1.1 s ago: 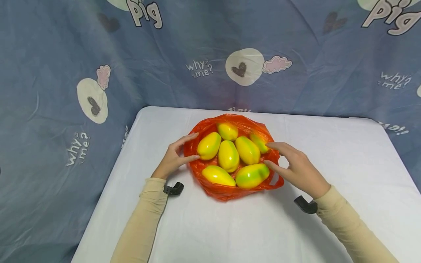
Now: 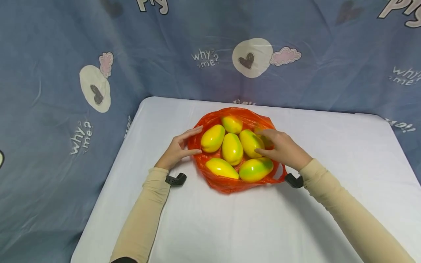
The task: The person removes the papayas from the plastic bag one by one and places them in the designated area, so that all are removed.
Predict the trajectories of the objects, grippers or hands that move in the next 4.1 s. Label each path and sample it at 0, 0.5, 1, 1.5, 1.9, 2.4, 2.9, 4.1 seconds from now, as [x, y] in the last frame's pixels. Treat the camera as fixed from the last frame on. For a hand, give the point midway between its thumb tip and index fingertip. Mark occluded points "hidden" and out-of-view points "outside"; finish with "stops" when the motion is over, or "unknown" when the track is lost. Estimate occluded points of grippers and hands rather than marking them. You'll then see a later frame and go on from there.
yellow papaya: [251, 143] [251, 143] [250, 143] [250, 143] [250, 142] [252, 141] [255, 140] [268, 139]
right hand: [248, 143] [243, 141] [240, 143] [240, 144] [241, 143] [243, 142] [247, 140] [265, 140]

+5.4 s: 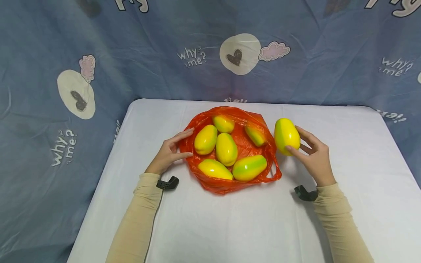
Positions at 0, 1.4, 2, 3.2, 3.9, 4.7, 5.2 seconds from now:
right hand: [284, 137] [283, 137] [284, 137] [283, 138] [287, 137] [274, 145] [251, 157]

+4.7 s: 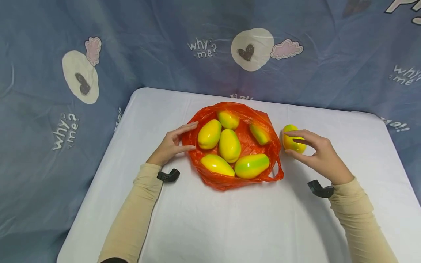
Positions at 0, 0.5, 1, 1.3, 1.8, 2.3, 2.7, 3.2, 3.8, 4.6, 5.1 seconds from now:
yellow papaya with green stripe: [252, 166] [252, 166] [252, 166] [251, 166] [250, 166] [250, 167] [250, 166] [250, 165] [252, 162] [256, 154] [266, 147]
right hand: [280, 145] [257, 156] [241, 166] [238, 168] [237, 168] [237, 167] [237, 167] [238, 165] [242, 162] [250, 152] [263, 144]

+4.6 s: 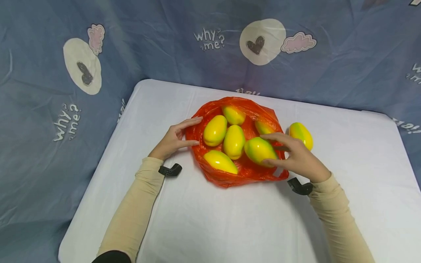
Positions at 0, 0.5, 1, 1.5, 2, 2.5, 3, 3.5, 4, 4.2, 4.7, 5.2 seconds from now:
yellow papaya with green stripe: [261, 152] [272, 145] [283, 141] [298, 137] [310, 135] [321, 133] [328, 133] [326, 137] [321, 140] stops
right hand: [256, 150] [270, 142] [282, 137] [297, 131] [309, 129] [322, 128] [329, 127] [328, 130] [321, 133] stops

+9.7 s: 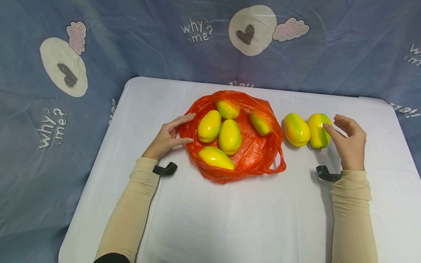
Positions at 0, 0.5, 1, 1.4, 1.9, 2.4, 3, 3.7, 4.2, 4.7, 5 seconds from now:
right hand: [322, 120] [320, 116] [306, 116] [289, 117] [271, 120] [253, 125] [238, 125] [227, 129] [221, 132] stops

